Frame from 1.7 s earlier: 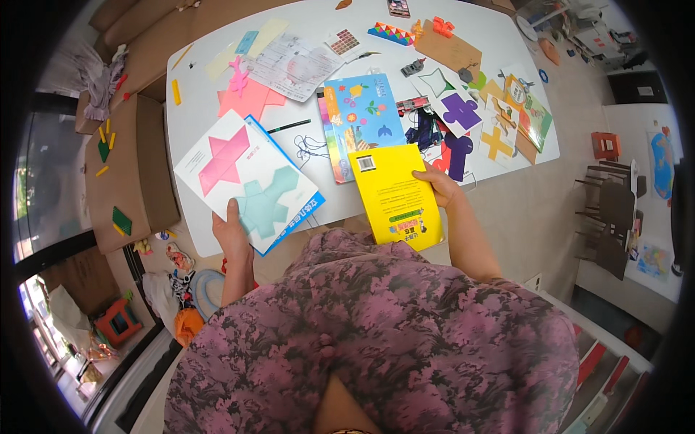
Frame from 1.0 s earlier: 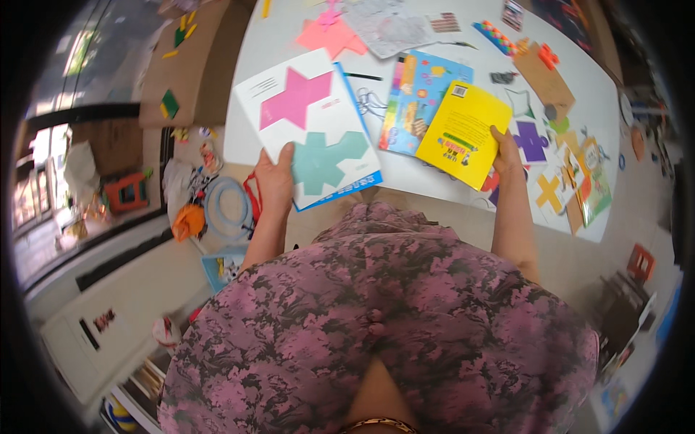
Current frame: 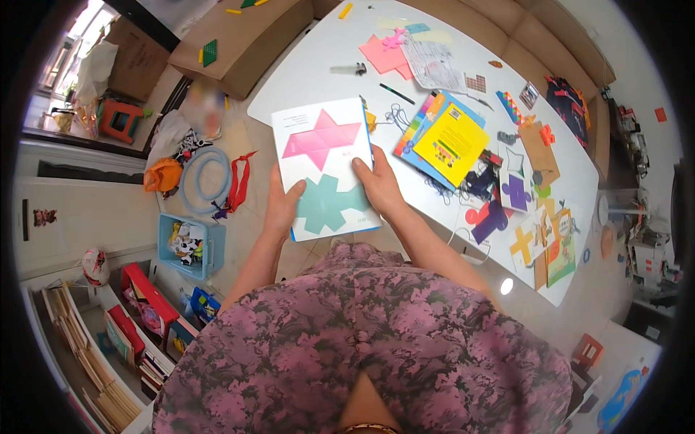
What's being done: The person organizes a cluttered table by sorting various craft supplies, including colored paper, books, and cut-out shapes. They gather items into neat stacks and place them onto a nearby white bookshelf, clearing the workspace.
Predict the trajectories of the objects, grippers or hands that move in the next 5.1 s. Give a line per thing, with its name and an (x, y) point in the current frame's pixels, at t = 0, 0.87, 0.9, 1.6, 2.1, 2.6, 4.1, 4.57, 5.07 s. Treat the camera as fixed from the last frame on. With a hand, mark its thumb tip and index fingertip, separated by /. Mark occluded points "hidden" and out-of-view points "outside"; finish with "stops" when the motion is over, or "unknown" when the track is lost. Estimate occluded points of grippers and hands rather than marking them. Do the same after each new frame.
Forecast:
white shape-template sheets with blue booklet: (325, 168) (286, 169) (280, 167) (279, 177) (279, 164) (254, 180) outside outside outside
pink paper sheet: (391, 56) (391, 56) (391, 56) (384, 53) (393, 30) (425, 82) hidden hidden hidden
left hand: (302, 183)/(290, 158) (284, 212)/(279, 202) (283, 211)/(277, 201) (287, 231)/(280, 225) (287, 220)/(281, 214) (276, 227)/(270, 221) (288, 414)/(286, 414) (310, 405)/(309, 402) (355, 391)/(354, 390)
right hand: (354, 161)/(358, 146) (331, 161)/(328, 147) (333, 157)/(330, 146) (389, 66)/(389, 70) (416, 56)/(409, 49) (416, 102)/(412, 108) (258, 396)/(262, 393) (239, 416)/(238, 414) (243, 414)/(240, 411)

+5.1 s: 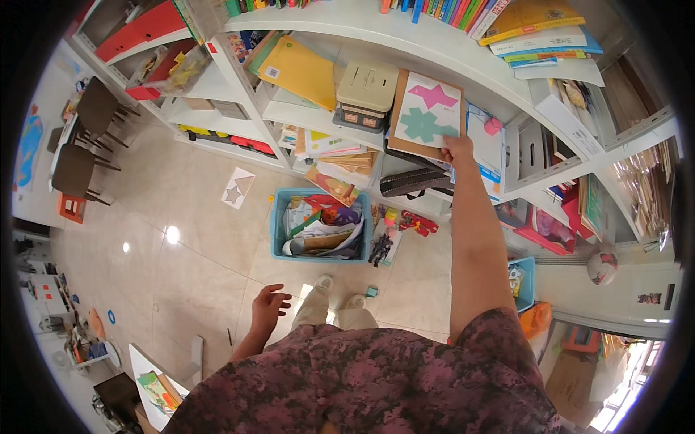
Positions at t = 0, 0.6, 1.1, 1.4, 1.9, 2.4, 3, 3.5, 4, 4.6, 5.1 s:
blue colored-paper pack with bear cover: outside outside outside outside outside outside (257, 427) outside outside outside (256, 417)
left hand: (281, 295)/(282, 286) (342, 277)/(348, 269) outside unknown
right hand: (443, 135)/(447, 138) (429, 259)/(425, 266) (349, 419)/(350, 417) (244, 385)/(245, 382) (252, 430)/(252, 423) outside (223, 430)/(226, 429) outside (211, 431)/(216, 432) (201, 408)/(205, 409) (186, 381)/(189, 379)

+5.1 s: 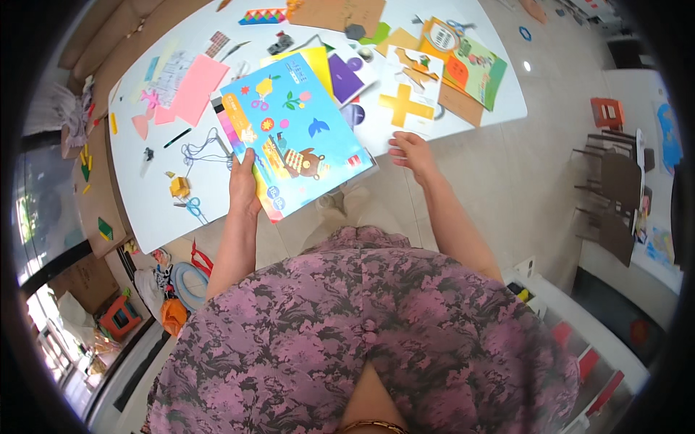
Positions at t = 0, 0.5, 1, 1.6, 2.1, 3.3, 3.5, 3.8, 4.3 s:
blue colored-paper pack with bear cover: (291, 132) (284, 138) (289, 143) (275, 154) (276, 139) (259, 104) (281, 94) (263, 107) (229, 127)
green and orange workbooks: (465, 61) (465, 61) (396, 72) (390, 61) (422, 42) (309, 58) (310, 29) (302, 84) (277, 214)
left hand: (251, 152)/(254, 144) (242, 158)/(246, 151) (256, 169)/(271, 162) (246, 178)/(243, 171) (244, 172)/(244, 165) (241, 142)/(256, 132) (255, 138)/(248, 134) (246, 146)/(252, 134) (221, 174)/(211, 159)
right hand: (397, 139)/(394, 135) (443, 134)/(442, 139) (424, 110)/(426, 118) (409, 80)/(408, 83) (443, 77)/(440, 77) (311, 135)/(307, 122) (306, 145)/(301, 132) (295, 165)/(287, 149) (325, 97)/(313, 95)

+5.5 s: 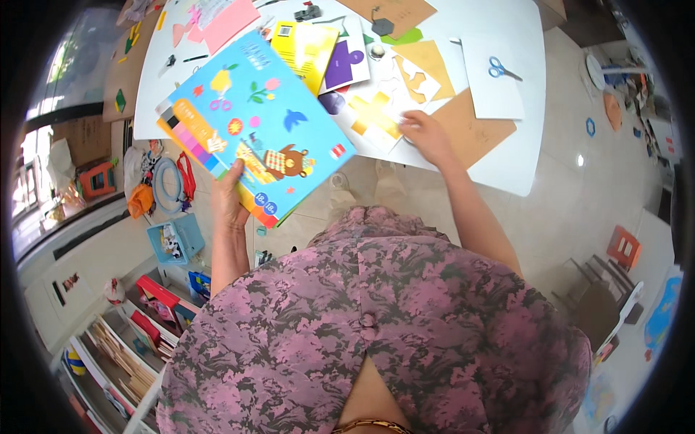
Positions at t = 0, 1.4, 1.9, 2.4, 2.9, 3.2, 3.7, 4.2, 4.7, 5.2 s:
yellow book: (305, 51) (305, 51) (321, 40) (264, 44) (277, 138) (282, 143) (269, 145) (271, 139) (301, 136) (300, 133)
blue colored-paper pack with bear cover: (255, 125) (232, 164) (238, 180) (237, 151) (266, 141) (282, 149) (284, 139) (268, 114) (296, 116) (296, 119)
green and orange workbooks: (168, 130) (171, 190) (184, 207) (173, 169) (194, 125) (219, 116) (214, 128) (223, 120) (252, 114) (236, 106)
brown kraft notebook: (475, 130) (475, 130) (475, 130) (475, 130) (475, 130) (475, 130) (475, 130) (488, 129) (486, 130) (500, 146)
left hand: (242, 160)/(242, 150) (233, 185)/(229, 178) (242, 196)/(237, 193) (237, 176)/(235, 166) (243, 163)/(254, 150) (252, 160)/(269, 150) (271, 165)/(270, 149) (265, 167)/(256, 154) (288, 170)/(276, 157) (291, 162)/(280, 148)
right hand: (405, 126)/(405, 118) (351, 57)/(353, 63) (344, 46)/(353, 46) (360, 46)/(340, 31) (330, 121)/(332, 105) (335, 126)/(340, 110) (318, 134)/(335, 100) (483, 155)/(495, 163) (478, 153)/(489, 162) (511, 173)/(513, 167)

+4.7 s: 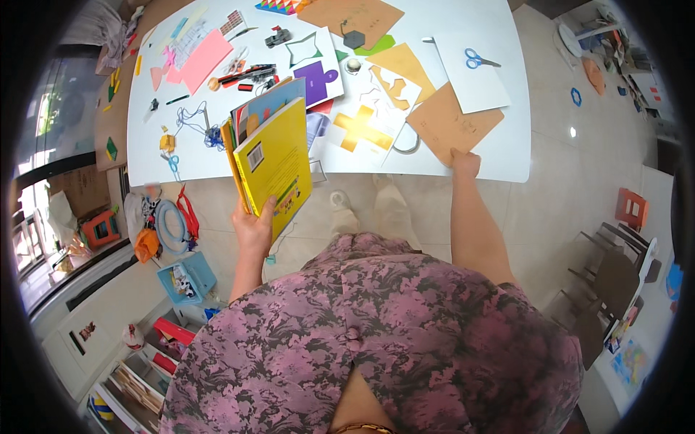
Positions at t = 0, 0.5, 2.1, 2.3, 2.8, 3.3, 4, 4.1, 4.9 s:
yellow book: (275, 168) (274, 165) (242, 181) (237, 195) (234, 219) (241, 233) (248, 247) (248, 254) (274, 285)
blue colored-paper pack with bear cover: (268, 152) (268, 155) (236, 173) (231, 189) (225, 213) (231, 229) (235, 249) (237, 259) (272, 294)
green and orange workbooks: (231, 157) (217, 153) (175, 167) (177, 194) (172, 230) (182, 248) (217, 274) (220, 284) (283, 329)
brown kraft notebook: (454, 124) (467, 135) (476, 115) (454, 104) (429, 81) (393, 66) (249, 119) (233, 137) (194, 247)
left hand: (270, 199)/(259, 190) (271, 192)/(260, 182) (244, 205)/(233, 197) (240, 220)/(228, 212) (240, 240)/(225, 236) (252, 250)/(239, 248) (261, 257)/(251, 263) (262, 262)/(253, 270) (286, 279)/(287, 291)
right hand: (449, 148)/(462, 153) (482, 158)/(484, 152) (492, 157)/(494, 143) (471, 137)/(473, 124) (452, 102)/(450, 93) (412, 73)/(406, 72) (256, 108)/(248, 105) (240, 124)/(234, 123) (187, 226)/(186, 232)

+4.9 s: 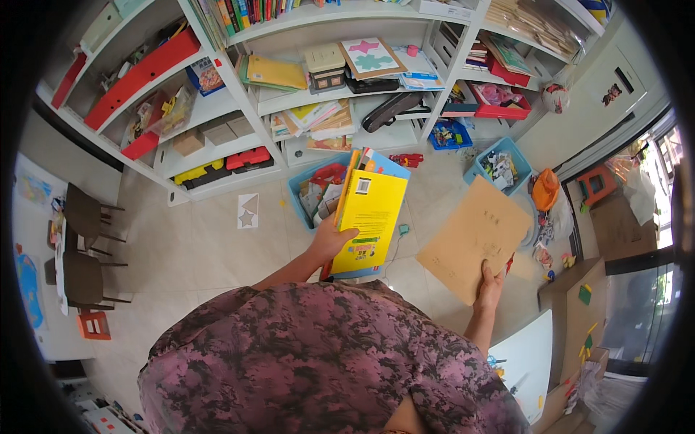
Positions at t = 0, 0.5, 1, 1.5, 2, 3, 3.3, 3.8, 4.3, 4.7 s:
white shape-template sheets with blue booklet: (369, 55) (369, 55) (369, 55) (369, 55) (369, 55) (390, 47) (397, 44) (427, 61) stops
yellow book: (369, 220) (343, 201) (324, 140) (318, 123) (319, 123) (311, 107) (316, 104) (334, 72) (341, 77) (335, 67)
blue colored-paper pack with bear cover: (371, 209) (345, 193) (329, 136) (322, 119) (320, 119) (313, 104) (318, 101) (343, 71) (350, 78) (344, 69)
green and orange workbooks: (352, 171) (314, 159) (289, 105) (279, 93) (272, 106) (266, 92) (272, 88) hidden hidden hidden
brown kraft notebook: (475, 240) (454, 184) (441, 123) (428, 89) (381, 57) (370, 50) stops
left hand: (356, 231)/(355, 216) (333, 208)/(330, 198) (316, 150)/(314, 143) (312, 130)/(308, 127) (315, 131)/(310, 131) (308, 114)/(303, 115) (312, 110)/(307, 111) (324, 77)/(322, 77) (329, 80)/(327, 82) (323, 69)/(323, 72)
right hand: (487, 262)/(490, 252) (472, 203)/(474, 194) (460, 143)/(461, 139) (447, 102)/(446, 101) (397, 58)/(394, 61) (384, 39)/(387, 45) (410, 42)/(410, 43) (452, 76)/(450, 71) (453, 79)/(455, 74) (452, 80)/(452, 77)

